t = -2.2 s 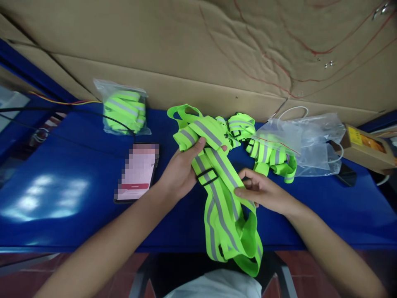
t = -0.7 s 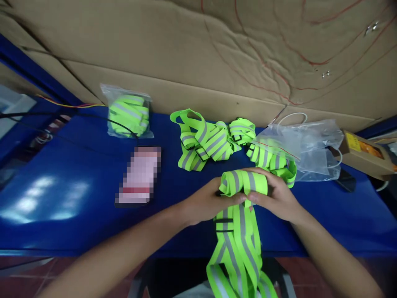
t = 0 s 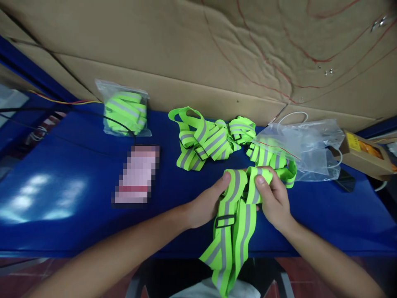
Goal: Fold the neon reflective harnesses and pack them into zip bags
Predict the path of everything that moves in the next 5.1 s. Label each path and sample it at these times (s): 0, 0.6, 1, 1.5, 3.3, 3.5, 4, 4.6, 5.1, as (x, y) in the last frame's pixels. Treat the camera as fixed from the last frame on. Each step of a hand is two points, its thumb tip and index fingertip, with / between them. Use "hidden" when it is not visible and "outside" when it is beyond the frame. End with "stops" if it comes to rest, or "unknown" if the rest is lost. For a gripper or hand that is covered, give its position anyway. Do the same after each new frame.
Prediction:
neon green reflective harness: (236, 211) (238, 214) (233, 211) (232, 203) (228, 209) (227, 204) (232, 207) (236, 205) (249, 210)
left hand: (233, 170)/(258, 185) (244, 186)/(240, 197) (228, 170)/(227, 187) (225, 169)/(228, 175) unknown
right hand: (255, 177)/(251, 178) (264, 177)/(253, 177) (243, 193)/(247, 161) (244, 182)/(232, 182) (233, 193)/(231, 170) (235, 201)/(232, 165) (244, 184)/(246, 173) (247, 194)/(250, 178) (255, 210)/(249, 190)

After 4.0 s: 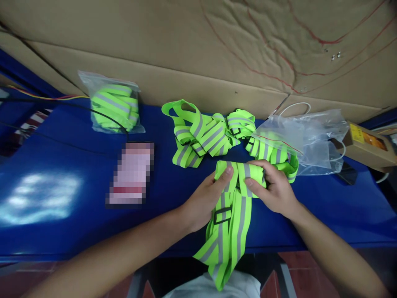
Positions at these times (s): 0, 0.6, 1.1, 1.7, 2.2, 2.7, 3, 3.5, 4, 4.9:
neon green reflective harness: (232, 205) (236, 203) (250, 209) (242, 207) (241, 206) (237, 207) (236, 199) (239, 193) (239, 193) (244, 197)
left hand: (233, 164)/(245, 172) (260, 199)/(264, 200) (255, 211)/(274, 219) (246, 218)/(255, 204) (246, 208)/(252, 184) unknown
right hand: (244, 180)/(246, 170) (247, 192)/(251, 175) (257, 209)/(250, 189) (266, 200)/(250, 161) (249, 202)/(237, 178) (253, 204)/(233, 178) (251, 200)/(243, 159) (244, 186)/(244, 166) (247, 191)/(250, 170) (247, 194)/(246, 173)

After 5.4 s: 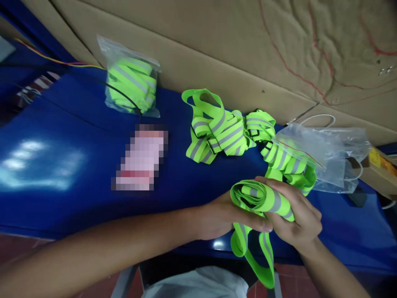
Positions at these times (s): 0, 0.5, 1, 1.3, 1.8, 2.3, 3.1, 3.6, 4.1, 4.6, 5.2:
neon green reflective harness: (259, 207) (263, 196) (261, 196) (264, 196) (265, 198) (263, 190) (263, 193) (252, 194) (247, 192) (246, 191) (255, 193)
left hand: (279, 235)/(278, 212) (275, 235)/(278, 192) (255, 170)/(250, 187) (256, 187)/(262, 178) (254, 194)/(241, 187) unknown
right hand: (264, 205)/(267, 182) (272, 193)/(269, 173) (270, 193)/(261, 171) (278, 191)/(266, 175) (280, 191)/(270, 174) (276, 182)/(266, 166) (270, 185)/(268, 161) (260, 194)/(260, 179) (265, 211)/(256, 182) (247, 199)/(245, 172) (260, 189)/(268, 156)

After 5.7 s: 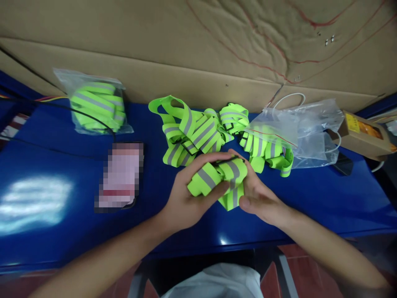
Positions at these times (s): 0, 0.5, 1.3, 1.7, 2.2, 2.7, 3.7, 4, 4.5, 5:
neon green reflective harness: (220, 180) (214, 175) (223, 189) (214, 175) (232, 190) (227, 182) (211, 172) (215, 182) (219, 180) (209, 172)
clear plastic zip bag: (274, 128) (274, 128) (274, 128) (274, 128) (274, 128) (274, 128) (274, 128) (274, 128) (274, 128) (285, 127)
left hand: (231, 184)/(233, 160) (219, 167)/(210, 143) (234, 191)/(235, 161) (225, 182)/(223, 153) (232, 202)/(254, 199) (229, 190)/(256, 187) (210, 147)/(216, 145) (227, 168)/(226, 154) (238, 189)/(231, 156) (223, 169)/(216, 139)
right hand: (233, 202)/(228, 153) (234, 177)/(229, 152) (223, 194)/(211, 177) (221, 196)/(213, 186) (249, 203)/(233, 191) (245, 162)/(219, 171) (237, 186)/(220, 181) (228, 194)/(233, 195) (232, 184)/(240, 180) (270, 143)/(269, 142)

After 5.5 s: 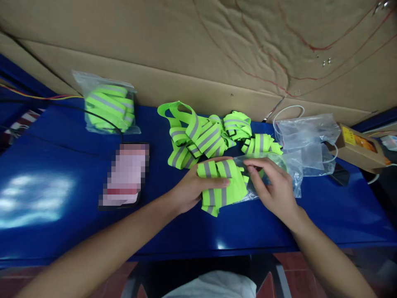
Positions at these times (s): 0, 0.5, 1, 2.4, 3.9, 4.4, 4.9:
neon green reflective harness: (221, 185) (214, 184) (219, 193) (224, 193) (217, 176) (214, 173) (217, 172)
clear plastic zip bag: (270, 174) (264, 165) (272, 150) (259, 153) (236, 136) (242, 142) (246, 146)
left hand: (233, 183)/(231, 160) (221, 183)/(230, 161) (226, 193)/(237, 166) (238, 199)/(240, 167) (228, 172)/(214, 152) (225, 166)/(211, 151) (227, 173)/(218, 157)
right hand: (250, 171)/(242, 164) (242, 184)/(237, 156) (246, 177)/(240, 153) (247, 168)/(246, 169) (244, 172)/(247, 173) (232, 182)/(235, 194) (231, 189)/(238, 196)

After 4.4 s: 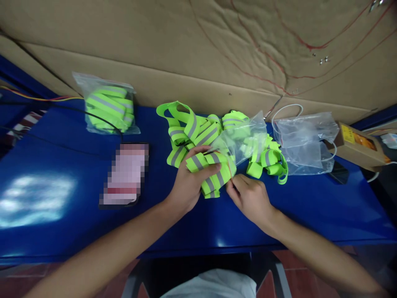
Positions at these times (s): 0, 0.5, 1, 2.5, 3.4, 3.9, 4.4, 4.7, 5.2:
neon green reflective harness: (212, 171) (215, 171) (223, 169) (225, 167) (221, 160) (217, 160) (224, 177) (223, 181) (213, 183)
clear plastic zip bag: (241, 141) (244, 145) (253, 150) (237, 134) (208, 141) (206, 143) (210, 175) (209, 177) (213, 182)
left hand: (223, 165)/(209, 150) (225, 171)/(216, 155) (224, 179)/(227, 161) (234, 177)/(219, 153) (229, 167)/(227, 153) (223, 160)/(226, 155) (240, 203)/(230, 157) (233, 205)/(238, 159) (233, 194)/(238, 163)
right hand: (230, 181)/(233, 192) (229, 188)/(236, 194) (241, 183)/(241, 181) (230, 176)/(217, 176) (235, 173)/(236, 169) (236, 170)/(246, 175) (240, 167)/(249, 169) (235, 172)/(243, 168) (226, 180)/(234, 181)

